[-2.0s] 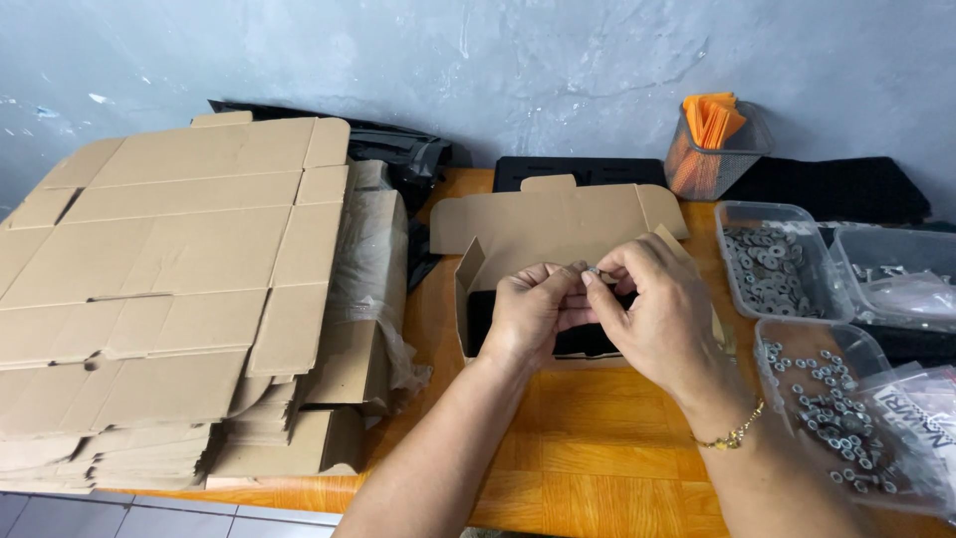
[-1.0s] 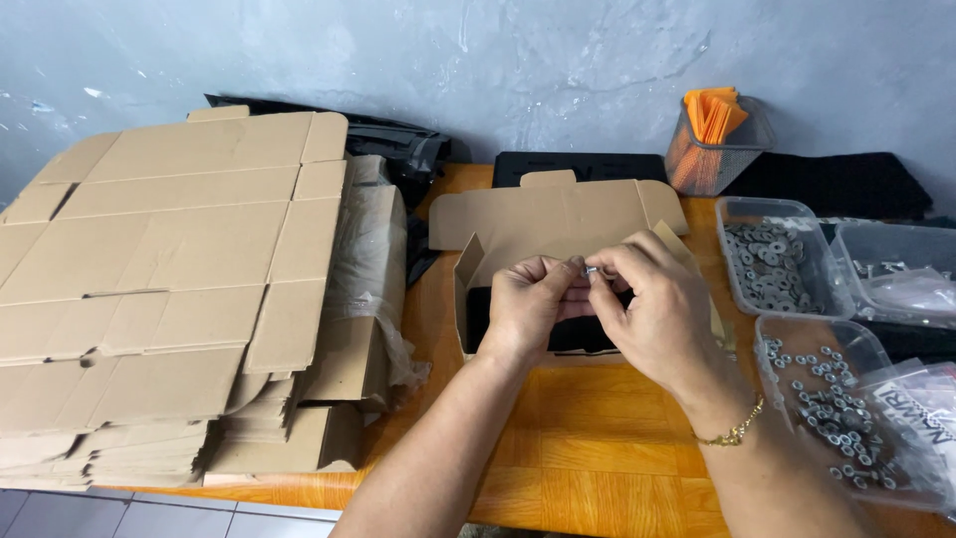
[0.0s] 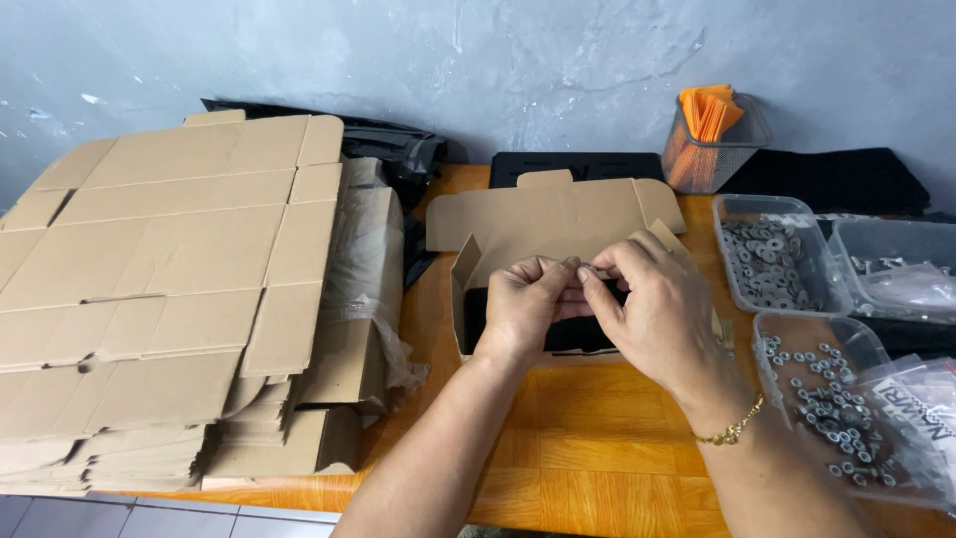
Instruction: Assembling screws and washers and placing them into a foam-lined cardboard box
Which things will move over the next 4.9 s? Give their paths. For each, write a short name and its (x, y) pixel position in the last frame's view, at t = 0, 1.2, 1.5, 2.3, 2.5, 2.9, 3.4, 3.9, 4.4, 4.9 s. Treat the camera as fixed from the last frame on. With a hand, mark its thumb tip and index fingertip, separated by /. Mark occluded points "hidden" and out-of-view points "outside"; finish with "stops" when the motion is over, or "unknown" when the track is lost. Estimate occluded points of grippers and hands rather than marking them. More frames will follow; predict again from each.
small silver screw with nut: (583, 266) (585, 269) (583, 264) (600, 252) (590, 259) (586, 264) (590, 264) (681, 222) (631, 253) (613, 271)
left hand: (580, 258)/(585, 275) (580, 257)/(581, 271) (582, 255)/(587, 271) (584, 254)/(597, 264) (580, 257)/(589, 266) (579, 256)/(584, 263) (594, 260)/(595, 264) (591, 312)/(574, 328) (583, 281)/(579, 298) (558, 295)/(559, 308)
right hand: (587, 271)/(599, 267) (586, 272)/(596, 267) (589, 269)/(591, 265) (612, 246)/(612, 240) (599, 255)/(598, 246) (592, 259)/(589, 256) (593, 260)/(594, 257) (681, 223)/(693, 219) (622, 254)/(624, 237) (591, 304)/(581, 287)

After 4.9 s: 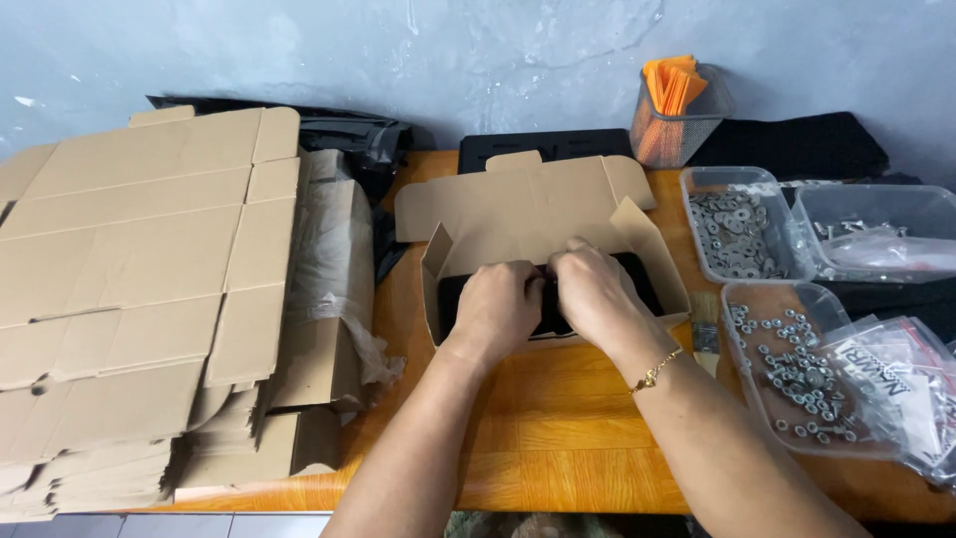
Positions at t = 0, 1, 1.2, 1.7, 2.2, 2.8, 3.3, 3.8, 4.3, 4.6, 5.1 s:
small silver screw with nut: (583, 251) (559, 279) (559, 279) (559, 279) (559, 279) (559, 279) hidden hidden hidden hidden hidden
left hand: (532, 278)/(534, 292) (537, 245)/(547, 253) (546, 241)/(538, 277) (558, 253)/(557, 267) (563, 254)/(561, 274) (550, 245)/(551, 265) (577, 260)/(606, 271) (558, 262)/(568, 258) (555, 255)/(561, 245) (556, 254)/(560, 245) (561, 262)/(566, 253)
right hand: (565, 286)/(555, 269) (884, 183)/(870, 140) (911, 148)/(918, 156) (831, 221)/(818, 223) (812, 230)/(839, 232) (829, 218)/(845, 216) (656, 238)/(648, 219) (584, 249)/(565, 237) (726, 230)/(723, 199) (726, 234)/(722, 216) (735, 210)/(727, 210)

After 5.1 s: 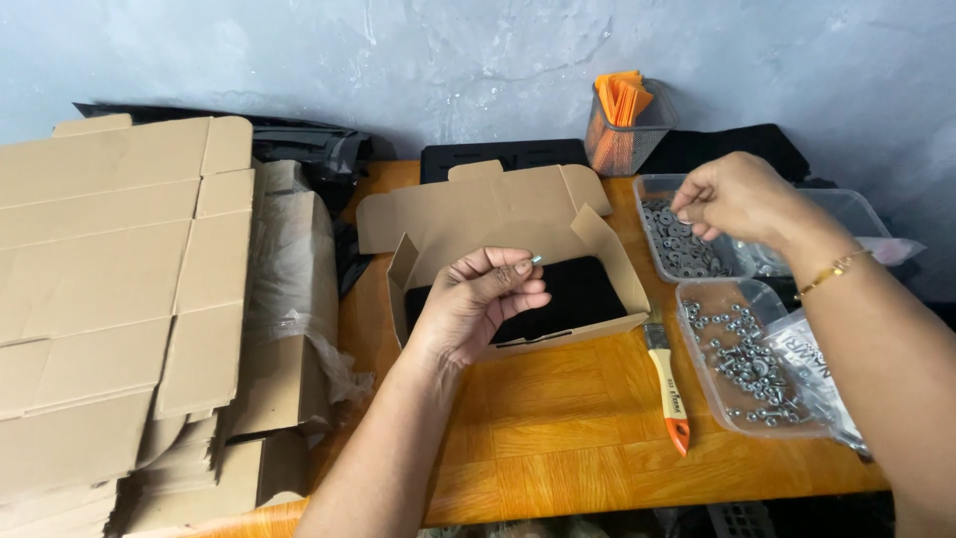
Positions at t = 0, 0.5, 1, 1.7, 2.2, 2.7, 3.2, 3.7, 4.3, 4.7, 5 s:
small silver screw: (535, 260) (547, 272) (543, 275) (545, 267) (542, 261) (537, 267) (544, 278) (560, 279) (562, 276) (566, 280) (565, 286)
flat metal washer: (684, 218) (563, 263) (557, 260) (553, 264) (549, 258) (541, 266) (551, 275) (568, 275) (571, 272) (574, 275) (574, 280)
left hand: (525, 269)/(529, 260) (529, 286)/(535, 278) (526, 285)/(536, 272) (530, 273)/(535, 263) (538, 266)/(542, 253) (538, 261)/(544, 255) (536, 261)/(552, 274) (547, 275)/(559, 281) (550, 277)/(565, 282) (557, 285)/(568, 285) (556, 288)/(568, 290)
right hand: (681, 214)/(675, 214) (566, 262)/(567, 252) (565, 265)/(555, 247) (562, 261)/(549, 246) (550, 270)/(539, 246) (540, 270)/(535, 256) (553, 274)/(543, 268) (571, 279)/(563, 269) (576, 274)/(568, 268) (577, 277)/(567, 269) (581, 283)/(568, 273)

